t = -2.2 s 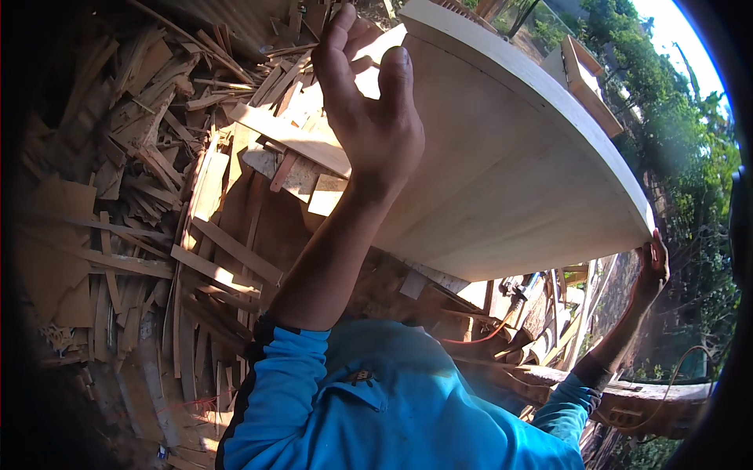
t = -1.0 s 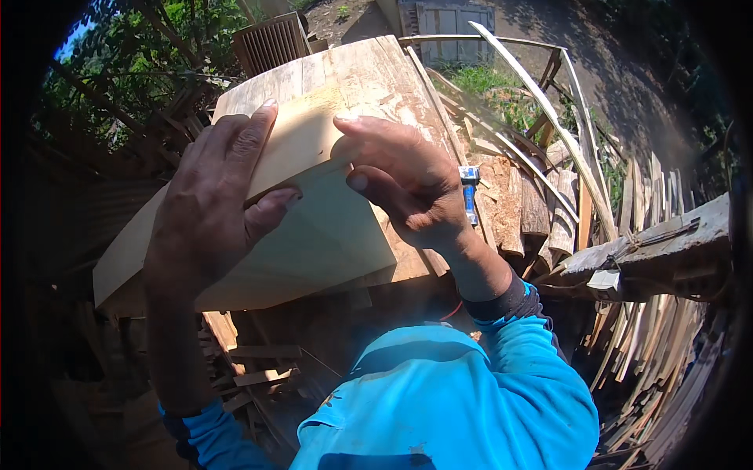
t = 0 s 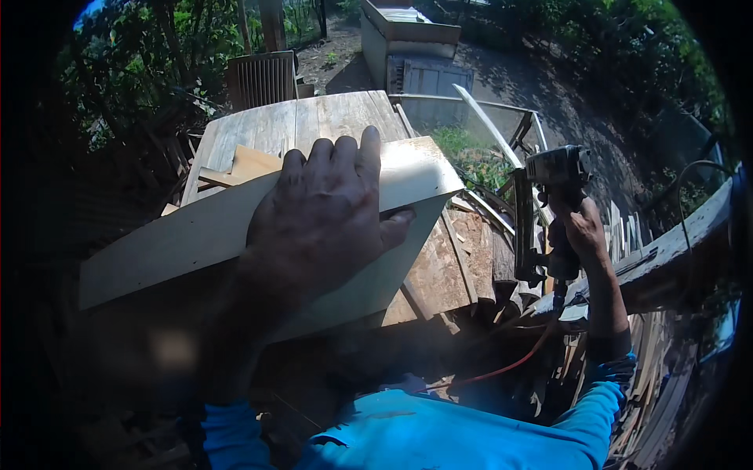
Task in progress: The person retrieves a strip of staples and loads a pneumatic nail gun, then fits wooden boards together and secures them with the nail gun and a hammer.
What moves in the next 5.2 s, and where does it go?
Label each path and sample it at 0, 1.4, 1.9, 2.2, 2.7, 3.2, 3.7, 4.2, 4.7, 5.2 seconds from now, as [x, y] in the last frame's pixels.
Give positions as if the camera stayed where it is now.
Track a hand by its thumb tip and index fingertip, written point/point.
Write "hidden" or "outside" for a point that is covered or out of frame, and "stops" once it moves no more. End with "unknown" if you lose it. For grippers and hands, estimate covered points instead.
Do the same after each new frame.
large wooden panel with edge strip: [341, 288] [200, 320] [197, 326] [295, 324] [290, 318] [291, 316] [286, 335] [236, 345] [232, 349] [239, 350]
blue pneumatic nail gun: [553, 211] [555, 274] [595, 306] [524, 342] [461, 286] [474, 295] [471, 341] hidden hidden hidden
left hand: [400, 222]/[366, 139] [380, 238]/[366, 190] [367, 248]/[350, 157] [296, 278]/[255, 185] [303, 273]/[264, 186] [304, 277]/[263, 187] [298, 289]/[253, 196] [235, 313]/[187, 222] [236, 306]/[187, 220] [242, 314]/[194, 234]
right hand: [554, 204]/[553, 208] [596, 154]/[587, 168] [567, 262]/[582, 271] [529, 235]/[547, 250] [520, 242]/[530, 237] [529, 274]/[523, 178] [522, 321]/[530, 213] unknown

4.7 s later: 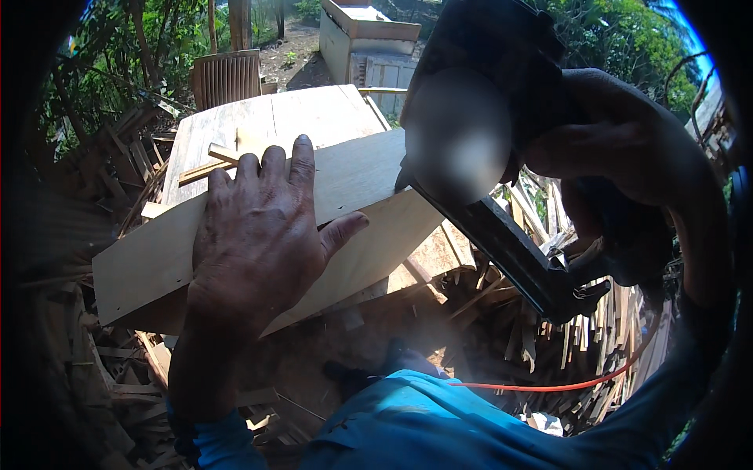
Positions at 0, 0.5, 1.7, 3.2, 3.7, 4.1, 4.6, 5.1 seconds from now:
large wooden panel with edge strip: [341, 264] [348, 265] [278, 296] [226, 311] [246, 290] [241, 295] [239, 292] [234, 297]
blue pneumatic nail gun: hidden hidden hidden [377, 145] [311, 147] [286, 161] [270, 169] [272, 174]
left hand: [348, 216]/[298, 138] [354, 224]/[297, 155] [237, 296]/[198, 192] [94, 322]/[91, 245] [131, 294]/[135, 281] [126, 298]/[129, 282] [129, 295]/[135, 284] [120, 299]/[93, 261]

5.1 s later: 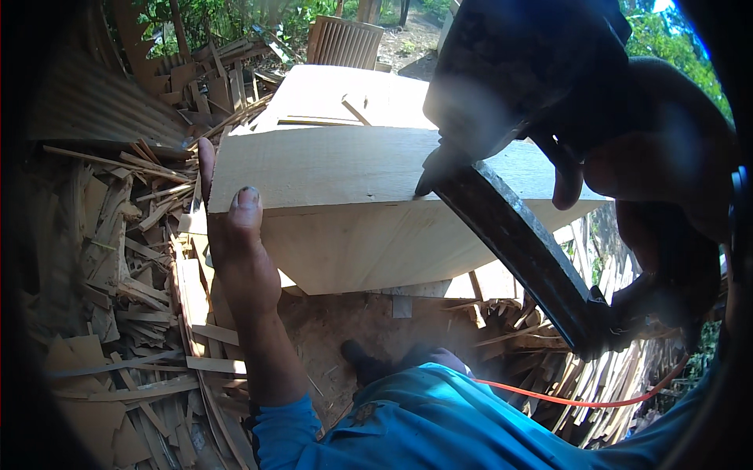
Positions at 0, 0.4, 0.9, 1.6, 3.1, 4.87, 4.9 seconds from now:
large wooden panel with edge strip: [376, 241] [369, 238] [339, 250] [329, 264] [320, 268] [416, 230] [419, 232]
blue pneumatic nail gun: [547, 153] [544, 153] [428, 104] [353, 108] [326, 124] [655, 156] [658, 157]
left hand: [240, 192]/[208, 143] [241, 190]/[205, 139] [184, 196]/[234, 135] [174, 205]/[234, 142] [160, 211]/[228, 136] [265, 166]/[253, 116] [252, 171]/[245, 116]
right hand: [460, 121]/[438, 96] [443, 122]/[425, 98] [319, 106]/[314, 87] [285, 124]/[284, 100] [280, 136]/[286, 109] [661, 197]/[658, 184] [663, 197]/[660, 186]

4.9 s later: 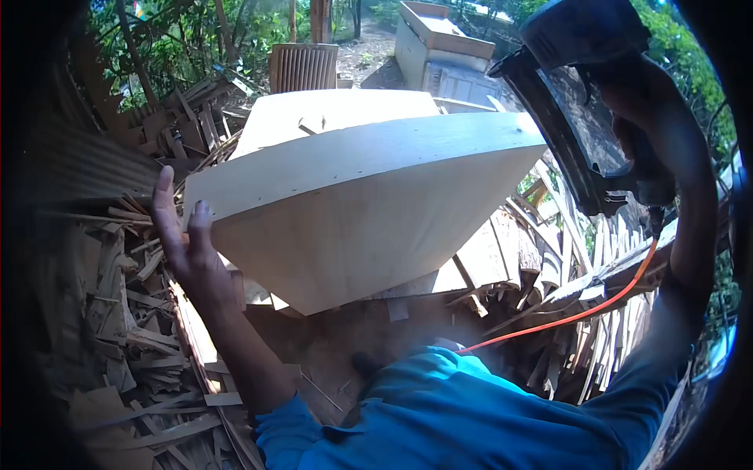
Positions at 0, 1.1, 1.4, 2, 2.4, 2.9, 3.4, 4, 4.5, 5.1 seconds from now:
large wooden panel with edge strip: [365, 229] [465, 193] [393, 237] [374, 284] [343, 290] [334, 304] [331, 297] [296, 308] [276, 331] [367, 276]
blue pneumatic nail gun: [588, 100] [477, 246] [480, 253] stops
long narrow wooden plank: [228, 262] [228, 262] [228, 262] [228, 262] [228, 262] [228, 262] [228, 262] [249, 258] [242, 256] [346, 70]
left hand: [214, 204]/[203, 161] [451, 190]/[434, 122] [405, 249]/[338, 140] [227, 360]/[193, 323] [250, 323]/[233, 289] [247, 332]/[233, 309] [241, 340]/[226, 318] [228, 332]/[205, 306] [247, 329]/[214, 305] [212, 320]/[203, 311]
right hand: [598, 137]/[596, 128] [466, 258]/[475, 235] [429, 246]/[430, 225] [497, 212]/[508, 197] [495, 233]/[504, 213] [479, 220]/[485, 209] [484, 212]/[470, 196] [303, 261]/[284, 250] [296, 254]/[280, 246] [449, 108]/[415, 98]

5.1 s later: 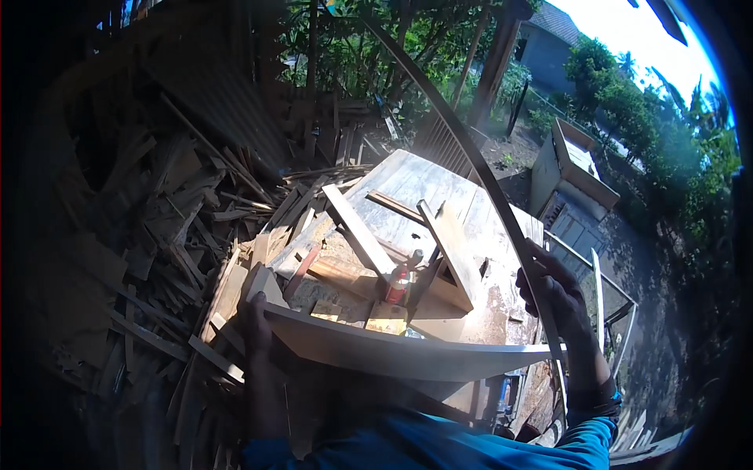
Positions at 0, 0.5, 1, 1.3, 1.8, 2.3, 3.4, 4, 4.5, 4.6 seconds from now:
large wooden panel with edge strip: [400, 356] [391, 352] [391, 369] [366, 367] [356, 385] [328, 363] [358, 360] [374, 361] stops
long narrow wooden plank: [488, 182] [537, 195] [552, 235] [553, 407] [510, 354] [465, 392] [393, 338] [390, 305] [397, 297] [399, 299]
left hand: [258, 298]/[255, 285] [252, 287]/[250, 267] [274, 289]/[268, 255] [275, 298]/[268, 264] [317, 343]/[298, 289] [308, 320]/[312, 296] [323, 343]/[320, 287] [317, 295]/[328, 263] [322, 288]/[335, 262] [321, 287]/[335, 261]
right hand: [544, 275]/[526, 245] [541, 372]/[587, 331] [508, 418]/[528, 367] [523, 417]/[546, 382] [495, 369]/[511, 346] [498, 406]/[498, 387] [462, 376]/[468, 343] [490, 347]/[463, 330] stops

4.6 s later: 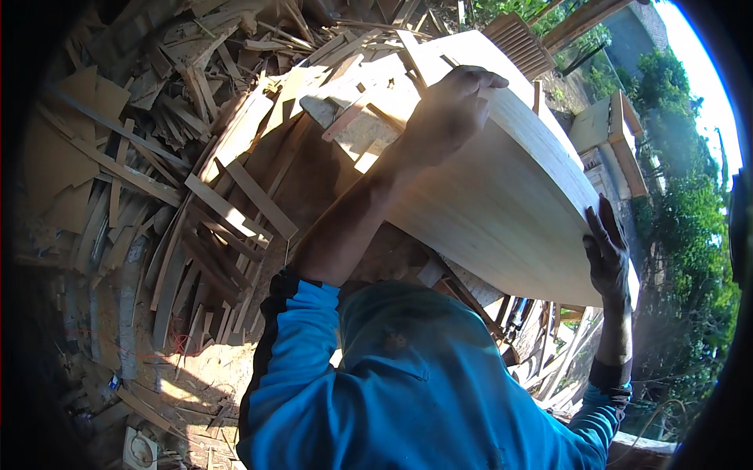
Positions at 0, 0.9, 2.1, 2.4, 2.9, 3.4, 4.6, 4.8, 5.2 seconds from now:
large wooden panel with edge strip: [494, 217] [493, 200] [579, 285] [576, 287] [581, 287] [555, 260] [602, 260] [608, 259] [576, 280]
long narrow wooden plank: [547, 153] [548, 168] [613, 257] [618, 263] [621, 248] [631, 207] [640, 241] [640, 244] [628, 241]
left hand: [471, 102]/[500, 79] [482, 85]/[490, 86] [596, 267]/[624, 249] [603, 270]/[630, 260] [610, 279]/[628, 244] [610, 258]/[631, 211] [612, 287]/[626, 243] stops
right hand: [592, 236]/[589, 209] [589, 238]/[589, 216] [563, 224]/[588, 205] [544, 299]/[562, 284] [593, 364]/[599, 360] [576, 364]/[579, 359] [613, 317]/[617, 309] [611, 316]/[616, 311] [597, 323]/[598, 307]

